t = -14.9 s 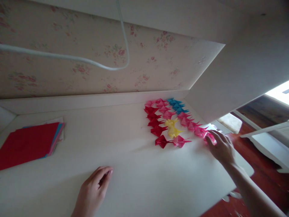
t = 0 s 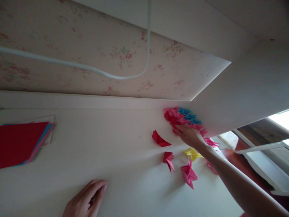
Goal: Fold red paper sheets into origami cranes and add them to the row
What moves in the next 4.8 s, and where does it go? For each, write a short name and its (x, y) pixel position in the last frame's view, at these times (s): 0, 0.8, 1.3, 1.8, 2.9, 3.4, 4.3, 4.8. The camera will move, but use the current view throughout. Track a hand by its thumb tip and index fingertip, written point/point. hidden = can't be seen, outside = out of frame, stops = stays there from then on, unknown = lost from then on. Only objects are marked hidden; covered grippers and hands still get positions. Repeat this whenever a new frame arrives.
red origami crane: (168, 160) (168, 160) (168, 160) (168, 160) (168, 160) (168, 160) (165, 157) (181, 164)
red origami crane: (159, 140) (172, 141) (181, 141) stops
pink origami crane: (189, 174) (189, 174) (189, 174) (189, 174) (195, 166) (200, 159) (203, 160) (203, 160)
yellow origami crane: (193, 154) (193, 154) (193, 154) (195, 152) (199, 148) stops
left hand: (106, 189)/(108, 185) (105, 192)/(106, 186) (105, 192)/(105, 185) (106, 194)/(105, 185) (106, 194)/(105, 186) (107, 196)/(106, 188) (107, 198)/(107, 190) (106, 200)/(106, 189)
right hand: (176, 130)/(174, 127) (181, 146)/(176, 143) (206, 157)/(194, 148) (199, 151)/(196, 152) (202, 166)/(193, 162) (205, 159)/(198, 154) (173, 163)/(168, 159) (190, 168)/(183, 164)

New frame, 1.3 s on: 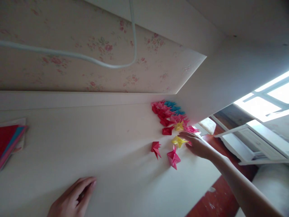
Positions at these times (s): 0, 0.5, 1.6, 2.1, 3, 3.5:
red origami crane: (156, 148) (156, 148) (156, 148) (156, 148) (152, 147) (167, 151)
pink origami crane: (173, 157) (173, 157) (178, 150) (183, 144) stops
yellow origami crane: (179, 142) (179, 139) (181, 134) stops
left hand: (93, 187)/(93, 181) (93, 188)/(93, 181) (94, 189)/(93, 182) (94, 190)/(94, 183) (94, 191)/(95, 185) (93, 194)/(93, 184)
right hand: (187, 141)/(178, 135) (182, 138)/(180, 139) (184, 150)/(177, 148) (187, 144)/(181, 140) (159, 151)/(155, 148) (173, 153)/(168, 150)

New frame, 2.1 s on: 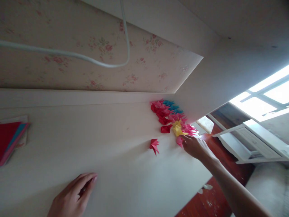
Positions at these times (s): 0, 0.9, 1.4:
red origami crane: (154, 145) (151, 144) (165, 148)
right hand: (184, 141)/(178, 138) (158, 147)/(154, 144) (171, 149)/(166, 147)

